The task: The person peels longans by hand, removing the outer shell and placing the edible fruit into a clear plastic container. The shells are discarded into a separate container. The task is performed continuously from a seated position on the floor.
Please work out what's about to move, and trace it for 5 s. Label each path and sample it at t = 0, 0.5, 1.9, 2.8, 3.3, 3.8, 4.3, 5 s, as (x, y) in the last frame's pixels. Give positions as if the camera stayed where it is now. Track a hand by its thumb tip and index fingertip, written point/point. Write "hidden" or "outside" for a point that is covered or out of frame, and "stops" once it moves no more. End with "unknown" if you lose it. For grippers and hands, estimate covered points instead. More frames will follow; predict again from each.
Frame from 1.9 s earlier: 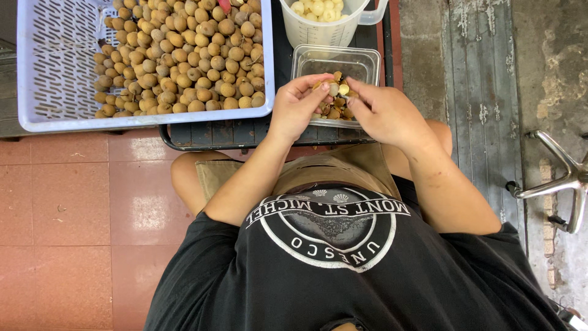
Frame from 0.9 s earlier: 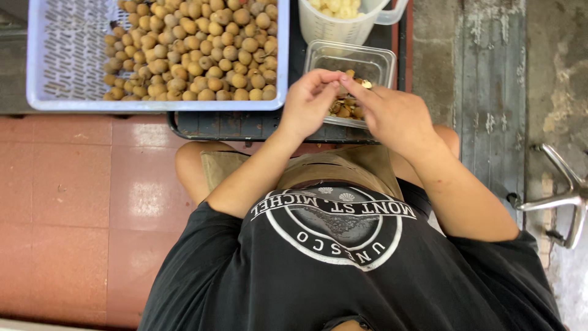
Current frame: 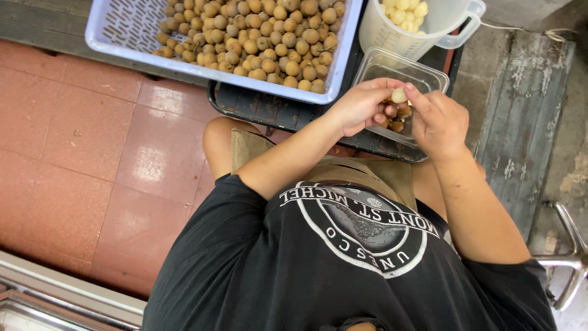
small metal pitting tool: hidden hidden (397, 117) (406, 110) (400, 108) (395, 105) (414, 106) (407, 101)
longan fruit: hidden hidden (372, 65) (387, 95) (388, 93) (382, 99) (394, 94) (397, 96)
left hand: (393, 89)/(404, 90) (348, 65)/(355, 60) (372, 66)/(380, 53) (382, 90)/(400, 88) (382, 90)/(396, 90) (380, 95)/(386, 107) (389, 98)/(403, 84) (395, 101)/(408, 80)
right hand: (417, 102)/(406, 86) (449, 7)/outside (400, 119)/(400, 112) (415, 118)/(404, 81) (406, 111)/(401, 83) (403, 109)/(396, 94) (413, 118)/(418, 108) (410, 112)/(411, 105)

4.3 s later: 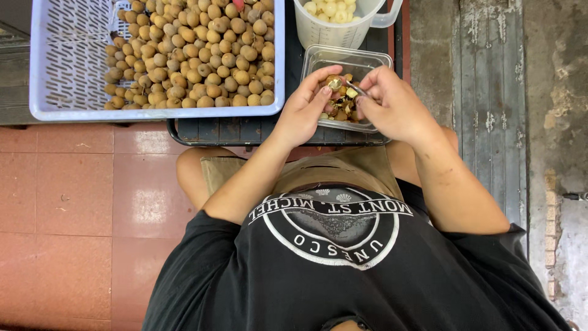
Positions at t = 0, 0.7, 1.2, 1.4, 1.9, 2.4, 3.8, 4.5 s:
small metal pitting tool: (356, 89) (346, 88) (345, 98) (357, 92) (342, 101) (349, 101) (349, 91) (358, 90)
longan fruit: (334, 84) (334, 86) (334, 94) (342, 88) (335, 98) (338, 98) (341, 83) (323, 86)
left hand: (329, 89)/(340, 71) (334, 91)/(339, 68) (333, 74)/(334, 105) (334, 87)/(339, 81) (333, 74)/(332, 107) (329, 71)/(340, 106) (331, 91)/(346, 70) (331, 86)/(332, 75)
right hand: (359, 101)/(361, 90) (352, 97)/(351, 90) (348, 108)/(355, 101) (356, 99)/(363, 93) (353, 108)/(354, 104) (350, 99)/(346, 112) (362, 97)/(348, 81) (365, 94)/(361, 73)

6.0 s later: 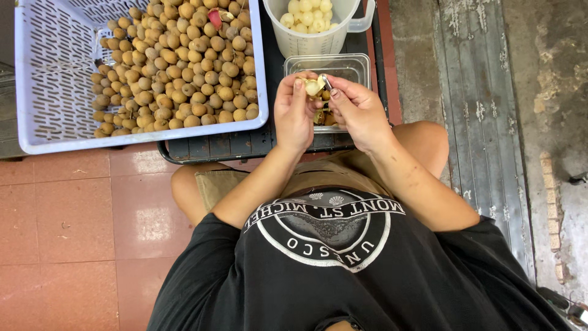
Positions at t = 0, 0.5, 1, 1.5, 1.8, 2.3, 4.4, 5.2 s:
small metal pitting tool: (328, 84) (341, 78) (332, 95) (331, 91) (337, 87) (348, 82) (345, 99) (339, 106)
left hand: (300, 80)/(307, 74) (321, 86)/(324, 75) (313, 81)/(310, 59) (319, 87)/(318, 67) (315, 84)/(319, 71) (322, 88)/(327, 75) (239, 51)/(239, 46) (247, 90)/(245, 77)
right hand: (334, 91)/(324, 79) (344, 85)/(337, 75) (340, 98)/(334, 68) (345, 99)/(327, 82) (350, 88)/(335, 72) (353, 82)/(343, 67) (351, 107)/(347, 78) (344, 115)/(333, 99)

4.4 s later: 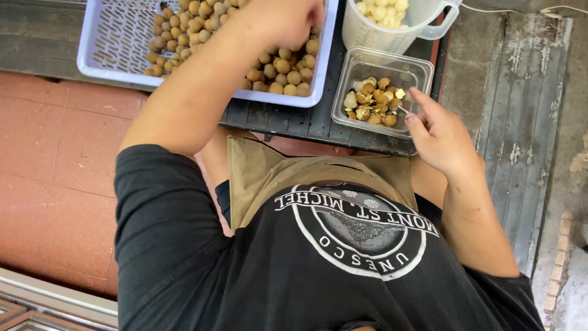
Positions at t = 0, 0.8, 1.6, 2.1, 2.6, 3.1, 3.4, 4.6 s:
small metal pitting tool: (404, 111) (398, 116) (392, 113) (406, 108) (416, 105) (403, 105) stops
longan fruit: hidden hidden (374, 90) (380, 101) (390, 128) (385, 91) (387, 92) (391, 98)
left hand: (313, 35)/(315, 30) (307, 75)/(310, 62) (365, 90)/(381, 77) (374, 99)/(383, 93) (383, 125)/(392, 119) (378, 98)/(384, 79) (381, 102)/(385, 82) (391, 98)/(398, 90)
right hand: (408, 121)/(413, 92) (400, 127)/(394, 108) (401, 119)/(389, 83) (402, 118)/(391, 93) (425, 103)/(419, 87) (405, 115)/(404, 108) (405, 112)/(405, 104) (407, 112)/(415, 109)

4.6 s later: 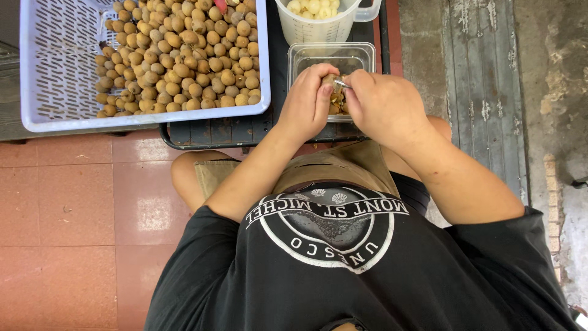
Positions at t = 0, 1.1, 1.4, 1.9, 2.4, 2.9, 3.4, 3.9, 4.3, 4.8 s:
small metal pitting tool: (342, 84) (335, 84) (360, 82) (342, 89) (340, 86) (350, 73) (352, 83) (345, 83) (349, 93) hidden
left hand: (328, 83)/(334, 73) (318, 57)/(329, 94) (328, 87)/(331, 74) (328, 90)/(335, 67) (327, 87)/(336, 72) (314, 75)/(325, 64) (322, 80)/(321, 56) (319, 79)/(327, 68) (313, 75)/(317, 60) (334, 91)/(327, 82)
right hand: (348, 92)/(355, 87) (340, 85)/(339, 100) (365, 81)/(359, 83) (350, 95)/(337, 74) (352, 94)/(341, 78) (355, 80)/(343, 71) (356, 90)/(346, 75) (353, 92)/(341, 81) (354, 96)/(346, 86) (352, 95)/(332, 72)

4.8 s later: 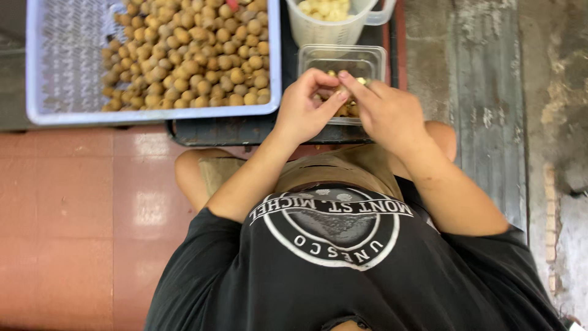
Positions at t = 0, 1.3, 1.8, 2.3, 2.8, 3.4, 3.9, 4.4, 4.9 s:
small metal pitting tool: hidden hidden (370, 79) (369, 86) (353, 101) (347, 106) (352, 101) (357, 96) (361, 93)
longan fruit: hidden hidden hidden hidden hidden (330, 93) (334, 96) (343, 114) (336, 95)
left hand: (342, 93)/(336, 84) (124, 24)/(104, 29) (170, 38)/(151, 43) (166, 35)/(163, 25) (169, 37)/(158, 16) (321, 92)/(337, 82) (330, 93)/(342, 88) (339, 108)/(347, 114) (336, 97)/(343, 83)
right hand: (359, 98)/(342, 75) (377, 55)/(367, 29) (376, 88)/(368, 63) (372, 98)/(363, 71) (361, 110)/(348, 93) (356, 111)/(336, 80) (355, 107)/(338, 84) (363, 96)/(352, 81) (368, 101)/(370, 92)

